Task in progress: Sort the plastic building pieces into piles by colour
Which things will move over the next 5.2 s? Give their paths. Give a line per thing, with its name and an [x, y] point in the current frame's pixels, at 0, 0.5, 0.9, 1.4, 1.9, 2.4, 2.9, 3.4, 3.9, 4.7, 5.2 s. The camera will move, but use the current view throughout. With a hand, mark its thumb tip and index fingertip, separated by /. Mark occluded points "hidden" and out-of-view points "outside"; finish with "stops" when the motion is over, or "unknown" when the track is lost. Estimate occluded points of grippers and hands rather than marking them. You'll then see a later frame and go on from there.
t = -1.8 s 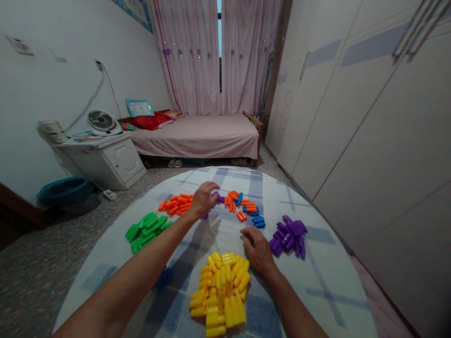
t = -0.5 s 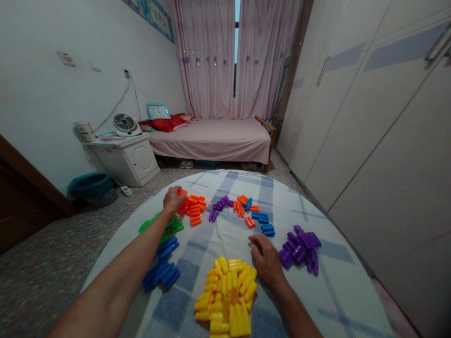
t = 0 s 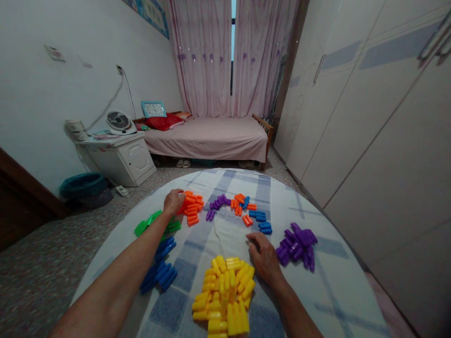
bunch of orange building pieces: [236, 207] [238, 208] [237, 209] [223, 204] [172, 195] hidden hidden hidden hidden hidden hidden
bunch of purple building pieces: [224, 200] [224, 200] [224, 200] [224, 200] [224, 200] [224, 200] [224, 200] [231, 211] [230, 223] stops
left hand: [184, 193]/[185, 191] [235, 208]/[239, 201] [236, 209]/[239, 202] [226, 206]/[226, 201] [177, 193]/[174, 193] [185, 195]/[180, 193] [222, 201]/[221, 193] [232, 213]/[234, 209] [225, 218]/[224, 211] [212, 221]/[220, 219] [212, 221]/[220, 220]
right hand: [252, 243]/[246, 239] [252, 244]/[246, 239] [252, 243]/[246, 239] [252, 243]/[246, 239] [252, 243]/[246, 239] [251, 243]/[246, 239] [252, 243]/[246, 239] [252, 244]/[246, 239] [251, 244]/[246, 240] [248, 244]/[244, 233] [230, 232]/[225, 218]

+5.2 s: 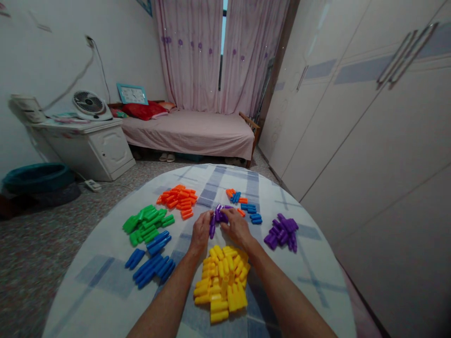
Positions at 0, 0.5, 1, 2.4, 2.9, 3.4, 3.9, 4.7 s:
bunch of purple building pieces: [223, 217] [235, 222] hidden hidden hidden hidden hidden hidden
purple building piece: hidden [217, 220] [217, 220] [262, 209] [271, 216] stops
bunch of purple building pieces: [212, 229] [213, 230] [213, 230] [213, 230] [213, 230] [213, 230] [212, 227] [277, 210]
right hand: [225, 223]/[220, 211] [237, 227]/[231, 217] [270, 216]/[266, 213] [260, 212]/[257, 208] [275, 210]/[274, 209] [226, 231]/[222, 219] [213, 232]/[209, 223] [280, 215]/[274, 202]

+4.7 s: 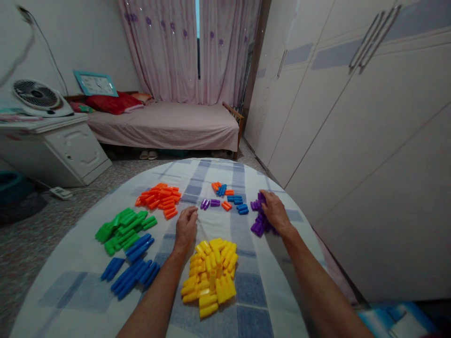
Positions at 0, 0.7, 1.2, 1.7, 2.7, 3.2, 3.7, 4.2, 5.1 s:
bunch of purple building pieces: [210, 204] [210, 204] [206, 203] [203, 211] [267, 195] hidden hidden hidden hidden
left hand: [197, 212]/[198, 209] [197, 213]/[199, 210] [197, 213]/[199, 209] [197, 212]/[199, 210] [197, 213]/[199, 210] [197, 213]/[198, 210] [198, 214]/[198, 210] [201, 217]/[203, 213] [227, 210]/[229, 206]
right hand: [264, 203]/[259, 191] [260, 204]/[257, 197] [212, 207]/[205, 199] [208, 211]/[205, 210] [268, 199]/[266, 192] [275, 205]/[273, 202] [243, 223]/[237, 218] [233, 228]/[228, 226] [234, 226]/[229, 226]

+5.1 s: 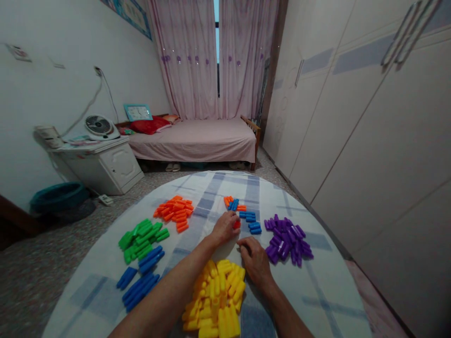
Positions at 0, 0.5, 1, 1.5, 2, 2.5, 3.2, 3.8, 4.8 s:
orange building piece: [236, 224] [182, 196] hidden hidden hidden hidden hidden hidden hidden
blue building piece: [233, 205] [233, 205] [233, 205] [235, 203] [235, 205] [177, 248] [133, 266] hidden hidden
blue building piece: [254, 228] [254, 228] [254, 228] [254, 228] [254, 228] [254, 228] [254, 228] [255, 228] [178, 250]
left hand: [238, 227]/[240, 223] [185, 198]/[185, 193] unknown

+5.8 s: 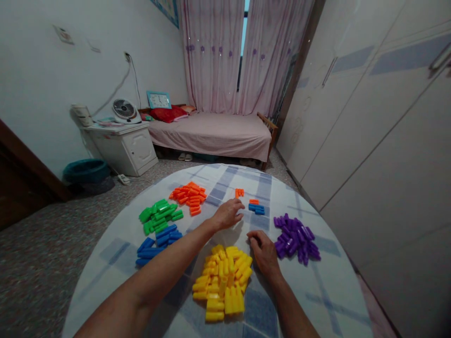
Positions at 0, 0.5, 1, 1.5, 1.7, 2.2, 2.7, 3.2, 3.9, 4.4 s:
blue building piece: [257, 209] [258, 209] [221, 217] [136, 252] [143, 247] hidden hidden hidden hidden hidden
orange three-prong building piece: [240, 192] [240, 192] [240, 192] [240, 192] [240, 192] [240, 192] [240, 192] [240, 192] [223, 184] [202, 187]
left hand: [241, 215]/[245, 210] [252, 211]/[254, 207] [216, 222]/[219, 216] [140, 253]/[141, 244] [144, 249]/[148, 238] [163, 239]/[168, 230] [174, 239]/[178, 232] [234, 203]/[237, 199] [220, 189]/[220, 190] [202, 188]/[202, 190]

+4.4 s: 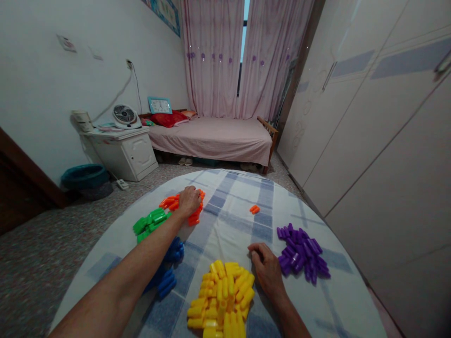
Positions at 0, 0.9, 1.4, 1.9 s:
orange two-prong building piece: [254, 209] [249, 208] [199, 195] hidden
left hand: [200, 196]/[200, 197] [250, 215]/[249, 216] [201, 199]/[200, 199] [216, 245]/[219, 238]

